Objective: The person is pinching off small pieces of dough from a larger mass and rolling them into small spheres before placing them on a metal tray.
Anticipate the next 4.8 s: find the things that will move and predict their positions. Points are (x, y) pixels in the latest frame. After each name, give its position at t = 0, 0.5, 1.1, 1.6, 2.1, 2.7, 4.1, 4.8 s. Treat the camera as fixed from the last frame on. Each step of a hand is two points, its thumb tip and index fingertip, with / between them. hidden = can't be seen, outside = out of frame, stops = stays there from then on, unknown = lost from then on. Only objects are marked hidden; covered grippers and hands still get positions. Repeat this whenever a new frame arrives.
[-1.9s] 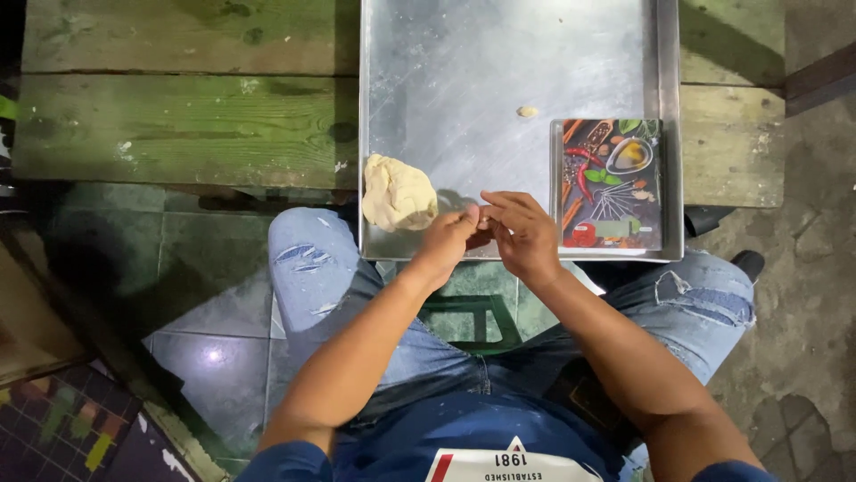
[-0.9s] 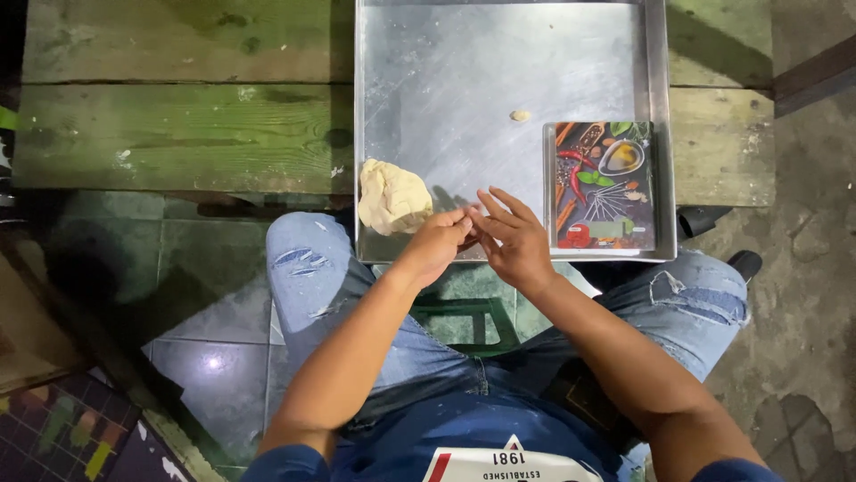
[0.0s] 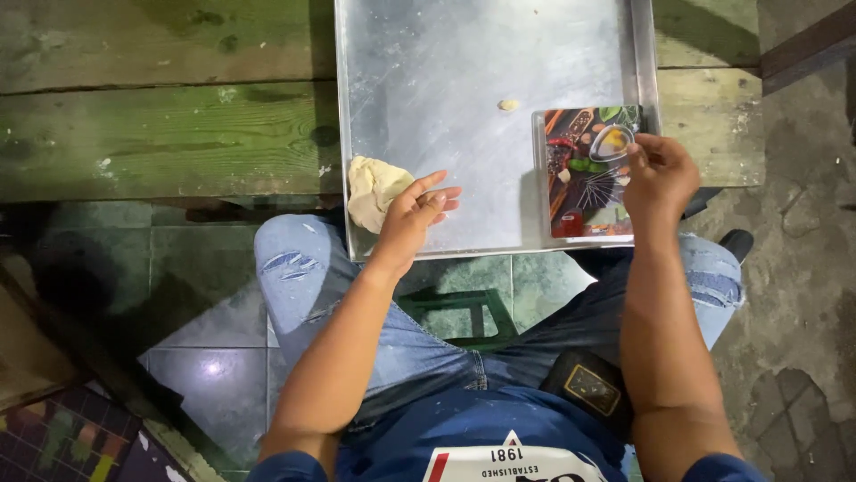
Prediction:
left hand: (442, 196)/(442, 170) (442, 192)/(443, 170) (419, 179)/(460, 172) (407, 173)/(443, 160) (430, 197)/(471, 172) (367, 172)/(442, 144) (413, 183)/(482, 174) (392, 219)/(441, 149)
right hand: (631, 150)/(635, 141) (564, 174)/(583, 158) (444, 231)/(436, 206) (411, 258)/(412, 189) (429, 224)/(450, 129) (404, 315)/(414, 201) (409, 359)/(404, 203) (442, 286)/(421, 174)

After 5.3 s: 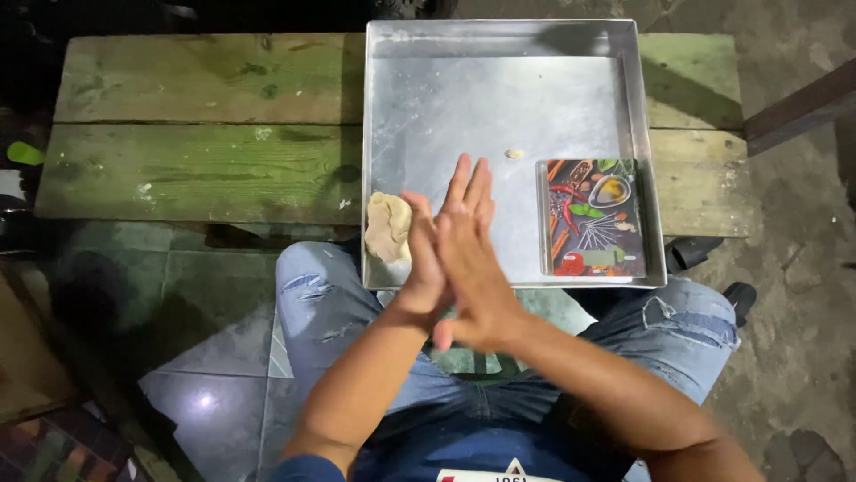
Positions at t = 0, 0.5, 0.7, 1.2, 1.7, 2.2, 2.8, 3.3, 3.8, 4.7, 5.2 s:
small dough piece: hidden hidden hidden hidden hidden hidden hidden (464, 234) (488, 200) (519, 156) (516, 155)
left hand: (394, 193)/(464, 154) (491, 199)/(454, 182) (412, 182)/(464, 142) (408, 193)/(460, 146) (444, 210)/(511, 173) (420, 191)/(479, 151) (464, 241)/(493, 144) (419, 184)/(480, 160) (439, 186)/(470, 164) (362, 189)/(370, 164) (423, 257)/(426, 203)
right hand: (438, 356)/(435, 218) (475, 247)/(497, 153) (456, 349)/(462, 184) (486, 295)/(482, 177) (491, 274)/(511, 144) (467, 362)/(470, 186) (467, 226)/(532, 144) (576, 191)/(520, 132) (465, 243)/(466, 232) (521, 159)/(522, 157) (439, 254)/(437, 231)

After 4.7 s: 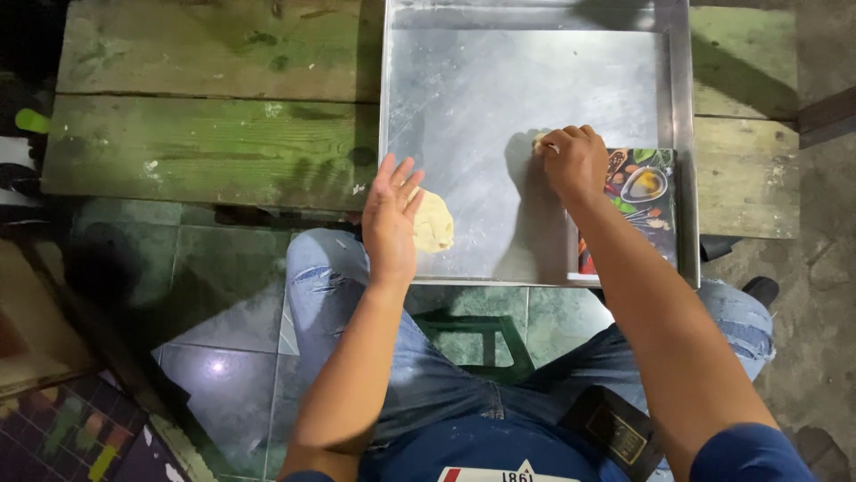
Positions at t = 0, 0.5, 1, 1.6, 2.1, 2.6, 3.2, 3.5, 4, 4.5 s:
small dough piece: hidden hidden hidden (449, 242) (452, 238) (491, 227) (494, 232) (494, 232) (570, 214) (631, 200)
left hand: (378, 184)/(386, 155) (438, 253)/(443, 196) (433, 244)/(442, 204) (437, 246)/(442, 203) (439, 242)/(442, 204) (451, 246)/(451, 189) (493, 231)/(492, 226) (490, 228)/(491, 233) (452, 208)/(447, 210) (439, 220)/(438, 211)
right hand: (545, 149)/(546, 147) (455, 249)/(454, 225) (439, 242)/(450, 226) (446, 247)/(455, 238) (450, 243)/(453, 243) (504, 219)/(499, 222) (497, 231)/(496, 221) (489, 236)/(490, 228) (536, 225)/(534, 213) (634, 208)/(638, 200)

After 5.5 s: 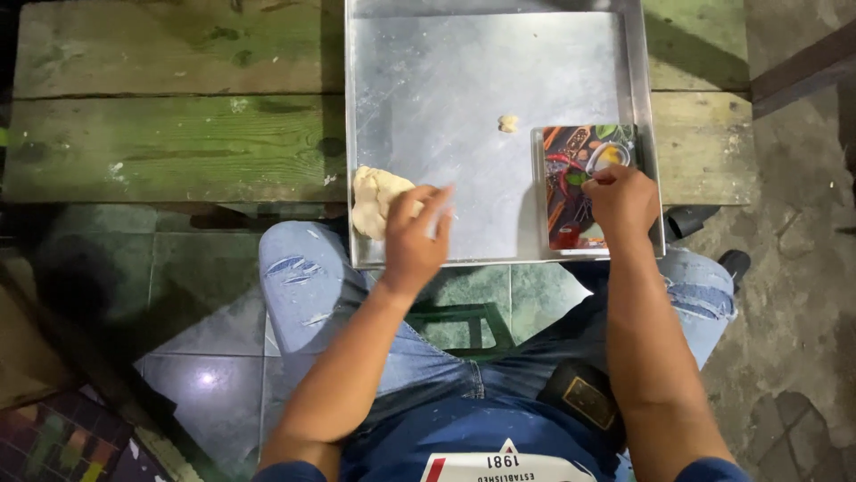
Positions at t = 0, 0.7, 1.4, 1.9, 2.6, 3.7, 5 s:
small dough piece: (588, 183) (478, 220) (477, 217) (476, 216) (479, 213) hidden hidden
left hand: (449, 208)/(451, 190) (475, 218)/(481, 203) (469, 212)/(481, 200) (474, 213)/(480, 204) (478, 212)/(481, 201) (468, 199)/(480, 218) (437, 183)/(466, 187)
right hand: (591, 186)/(597, 180) (477, 220)/(480, 210) (472, 211)/(462, 222) (472, 218)/(466, 220) (472, 208)/(466, 222) (468, 216)/(461, 207) (434, 242)/(447, 225)

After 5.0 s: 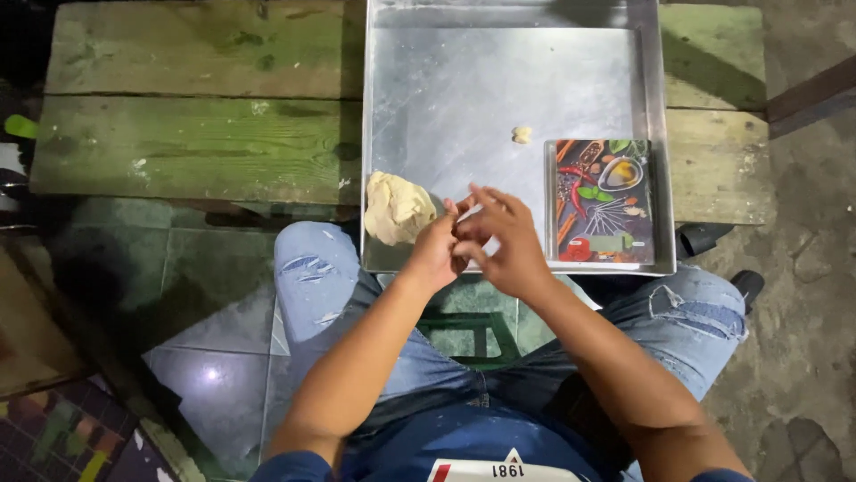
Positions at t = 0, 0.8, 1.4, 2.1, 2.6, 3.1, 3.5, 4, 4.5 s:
left hand: (451, 191)/(479, 196) (411, 291)/(455, 183) (417, 195)/(495, 171) (431, 182)/(504, 169) (437, 204)/(502, 164) (467, 240)/(486, 155) (461, 196)/(513, 172) (437, 170)/(489, 149) (380, 171)/(431, 150)
right hand: (445, 248)/(458, 233) (437, 302)/(438, 205) (420, 363)/(420, 230) (428, 358)/(433, 216) (449, 306)/(498, 156) (515, 248)/(544, 128) (500, 236)/(520, 128) (464, 238)/(469, 220) (515, 178)/(516, 172)

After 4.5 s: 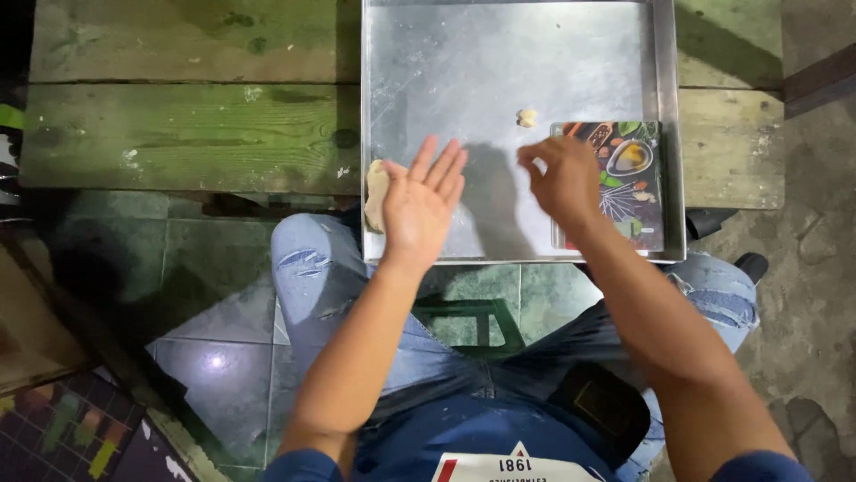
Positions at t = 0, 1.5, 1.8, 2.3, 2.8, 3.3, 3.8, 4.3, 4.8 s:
left hand: (380, 161)/(433, 137) (404, 178)/(477, 150) (418, 166)/(493, 148) (418, 150)/(492, 128) (432, 173)/(494, 217) (438, 178)/(510, 146) (448, 171)/(521, 152) (443, 162)/(495, 140) (388, 158)/(454, 118)
right hand: (520, 165)/(520, 159) (414, 325)/(410, 203) (431, 314)/(428, 189) (443, 316)/(441, 191) (457, 275)/(478, 138) (443, 309)/(438, 181) (431, 321)/(427, 196) (463, 246)/(466, 203) (450, 272)/(448, 226)

